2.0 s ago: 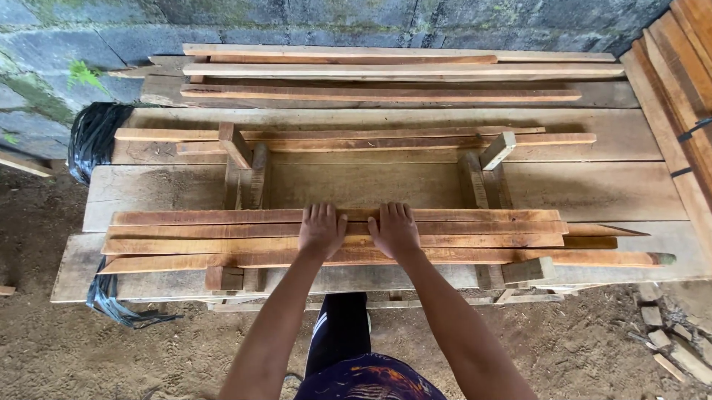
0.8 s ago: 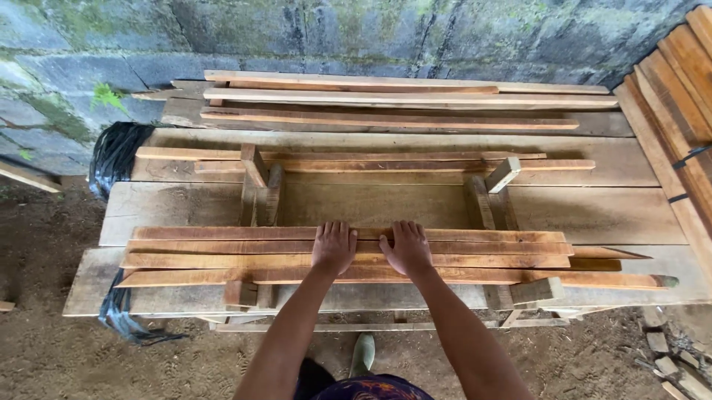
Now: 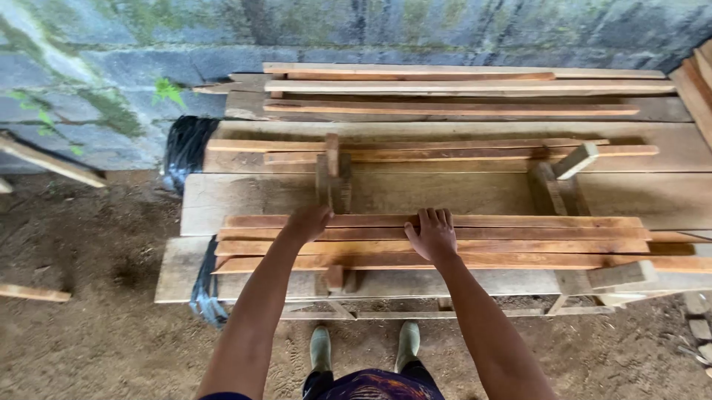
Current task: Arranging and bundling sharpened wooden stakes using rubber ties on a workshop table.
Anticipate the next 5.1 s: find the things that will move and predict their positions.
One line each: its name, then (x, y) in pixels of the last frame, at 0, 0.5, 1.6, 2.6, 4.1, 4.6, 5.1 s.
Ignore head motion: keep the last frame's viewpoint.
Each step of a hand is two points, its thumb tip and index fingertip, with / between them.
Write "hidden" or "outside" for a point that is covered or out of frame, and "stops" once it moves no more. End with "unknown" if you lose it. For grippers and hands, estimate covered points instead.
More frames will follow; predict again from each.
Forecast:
black rubber tie strip: hidden hidden hidden hidden (231, 244) (210, 235) (238, 220)
left hand: (329, 217)/(326, 217) (297, 209)/(289, 213) (231, 208)/(239, 202) (294, 213)/(285, 203) (226, 230)/(224, 236) (195, 200)/(203, 210) (246, 194)/(251, 183)
right hand: (407, 227)/(420, 218) (352, 224)/(369, 214) (355, 221)/(372, 210) (342, 214)/(357, 201) (341, 217)/(358, 203) (340, 217)/(356, 204) (340, 216)/(352, 202)

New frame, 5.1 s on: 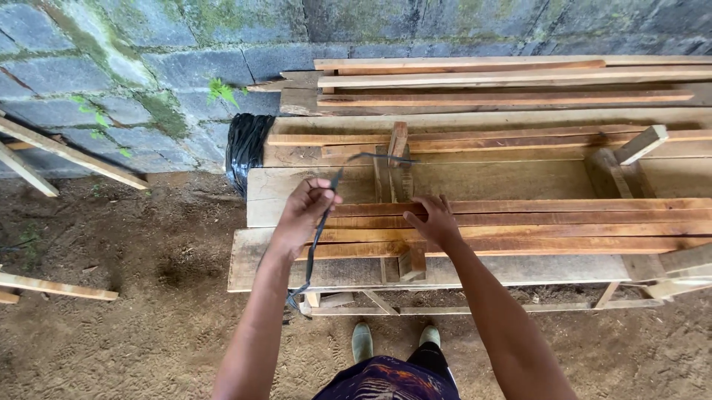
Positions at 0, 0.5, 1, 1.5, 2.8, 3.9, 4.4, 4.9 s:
black rubber tie strip: (323, 219) (374, 191) (390, 186) (434, 192) (456, 205) (436, 194) (445, 213) (449, 223)
left hand: (331, 193)/(333, 182) (368, 178)/(363, 159) (352, 176)/(357, 172) (433, 190)/(435, 187) (456, 232)/(456, 227) (429, 265)/(424, 260) (446, 268)/(451, 267) (438, 278)/(449, 269)
right hand: (405, 212)/(412, 199) (376, 203)/(371, 197) (450, 201)/(447, 200) (460, 216)/(463, 176) (438, 201)/(439, 207) (426, 191)/(438, 193) (438, 215)/(438, 203) (451, 244)/(443, 241)

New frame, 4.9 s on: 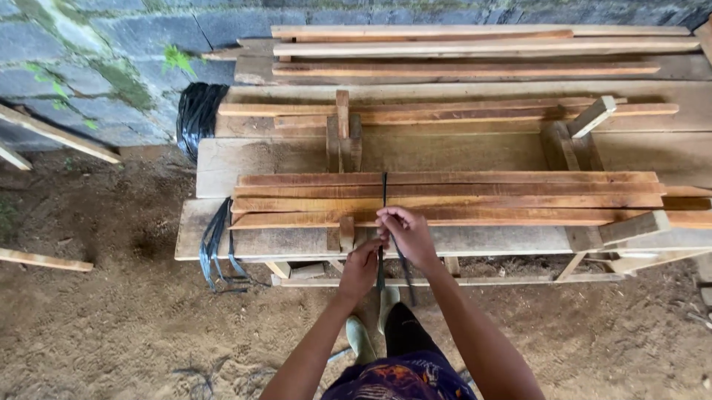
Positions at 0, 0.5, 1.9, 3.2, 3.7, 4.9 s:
left hand: (374, 249)/(386, 241) (385, 235)/(384, 227) (392, 150)/(382, 153) (386, 163)/(391, 175) (379, 156)/(386, 179) (348, 171)/(348, 180)
right hand: (383, 215)/(376, 212) (386, 183)/(380, 179) (389, 154)/(382, 149) (399, 143)/(399, 154) (390, 152)/(390, 146) (393, 158)/(396, 163)

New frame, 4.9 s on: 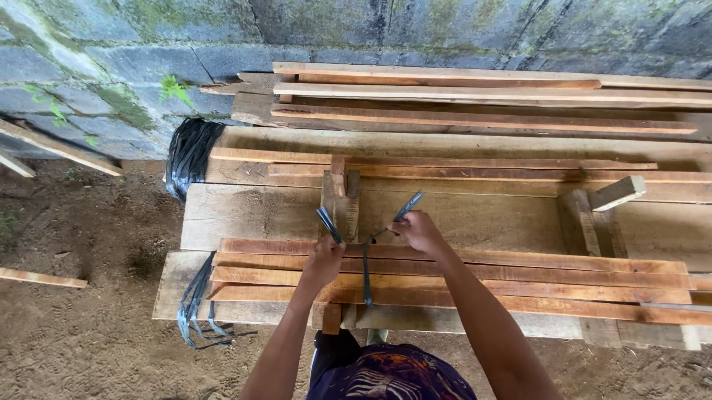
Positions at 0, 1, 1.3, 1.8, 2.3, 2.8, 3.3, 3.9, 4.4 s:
black rubber tie strip: (366, 267) (372, 269) (367, 267) (372, 273) (370, 266) (363, 281) stops
left hand: (339, 241)/(339, 247) (355, 233)/(363, 245) (351, 239)/(354, 253) (350, 242)/(354, 255) (349, 236)/(352, 243) (349, 234)/(362, 244) (356, 242)/(350, 264) (355, 233)/(358, 255) (348, 236)/(349, 257)
right hand: (388, 228)/(392, 232) (379, 198)/(379, 209) (369, 204)/(374, 209) (356, 216)/(382, 209) (376, 206)/(372, 219) (373, 219)/(371, 229) (380, 239)/(377, 234) (370, 218)/(387, 222) (368, 218)/(372, 220)

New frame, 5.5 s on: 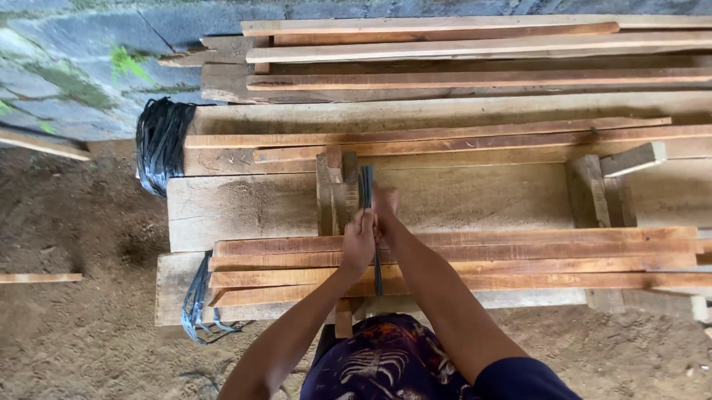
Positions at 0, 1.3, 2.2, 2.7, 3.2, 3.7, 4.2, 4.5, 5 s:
black rubber tie strip: (377, 261) (380, 266) (377, 256) (376, 256) (383, 262) (384, 273) stops
left hand: (368, 208)/(374, 232) (361, 224)/(367, 247) (361, 229)/(369, 245) (366, 257)/(364, 249) (374, 239)/(374, 245) (385, 245)/(377, 247) (388, 258)/(382, 254) (383, 253)/(380, 246) (379, 250)/(379, 244)
right hand: (370, 190)/(378, 199) (379, 203)/(381, 209) (379, 262)/(381, 271) (374, 257)/(383, 265) (387, 259)/(383, 250) (400, 258)/(390, 256) (392, 241)/(385, 239) (392, 233)/(395, 219) (388, 260)/(381, 251)

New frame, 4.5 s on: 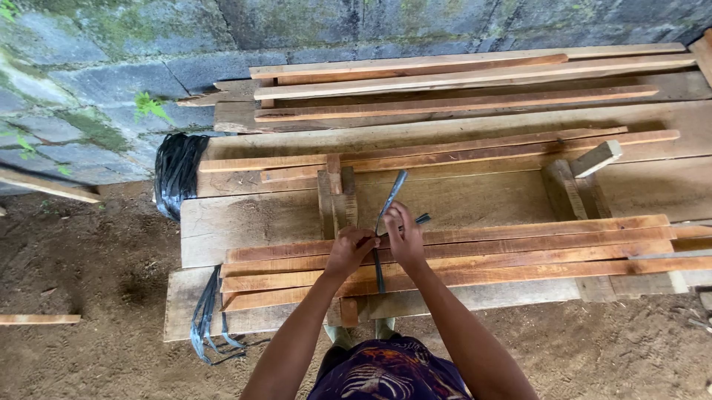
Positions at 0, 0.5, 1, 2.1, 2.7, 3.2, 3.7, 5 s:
left hand: (377, 239)/(373, 235) (373, 236)/(372, 232) (371, 243)/(368, 236) (371, 240)/(368, 238) (371, 240)/(372, 238) (369, 244)/(367, 244) (369, 250)/(369, 254) (362, 242)/(363, 250)
right hand: (382, 216)/(385, 206) (380, 243)/(374, 234) (378, 243)/(374, 235) (372, 232)/(389, 244) (378, 235)/(380, 241) (383, 237)/(377, 234) (379, 223)/(384, 225) (373, 227)/(376, 229)

